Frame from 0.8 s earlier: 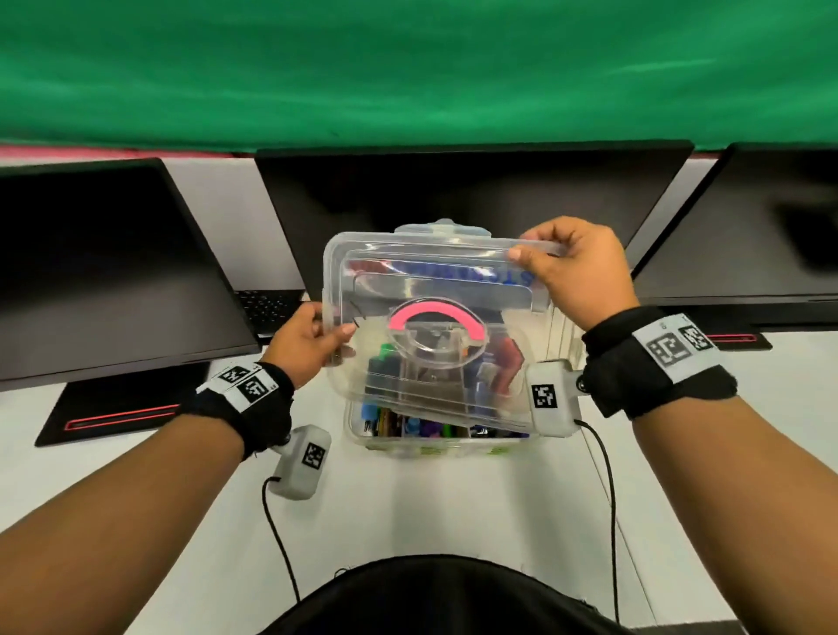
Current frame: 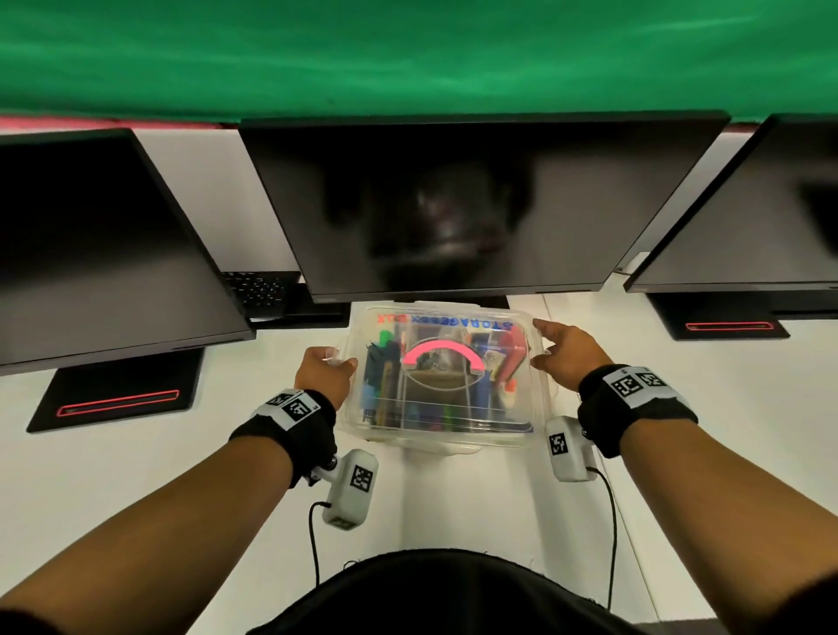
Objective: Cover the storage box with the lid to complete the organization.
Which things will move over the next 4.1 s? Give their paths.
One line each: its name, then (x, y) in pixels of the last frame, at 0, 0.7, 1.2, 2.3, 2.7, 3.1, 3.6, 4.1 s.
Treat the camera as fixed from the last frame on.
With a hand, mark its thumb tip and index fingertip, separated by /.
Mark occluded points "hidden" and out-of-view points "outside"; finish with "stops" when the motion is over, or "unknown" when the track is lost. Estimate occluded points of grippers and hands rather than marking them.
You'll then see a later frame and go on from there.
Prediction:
left hand: (352, 357)/(335, 352) (356, 366)/(341, 329) (347, 371)/(347, 337) (344, 357)/(348, 319) (349, 357)/(352, 329) (350, 367)/(353, 347) (355, 369)/(367, 327) (446, 446)/(456, 377)
right hand: (531, 360)/(531, 322) (533, 360)/(531, 316) (541, 365)/(548, 357) (538, 353)/(542, 335) (536, 356)/(537, 333) (532, 356)/(541, 335) (533, 353)/(540, 344) (461, 364)/(448, 298)

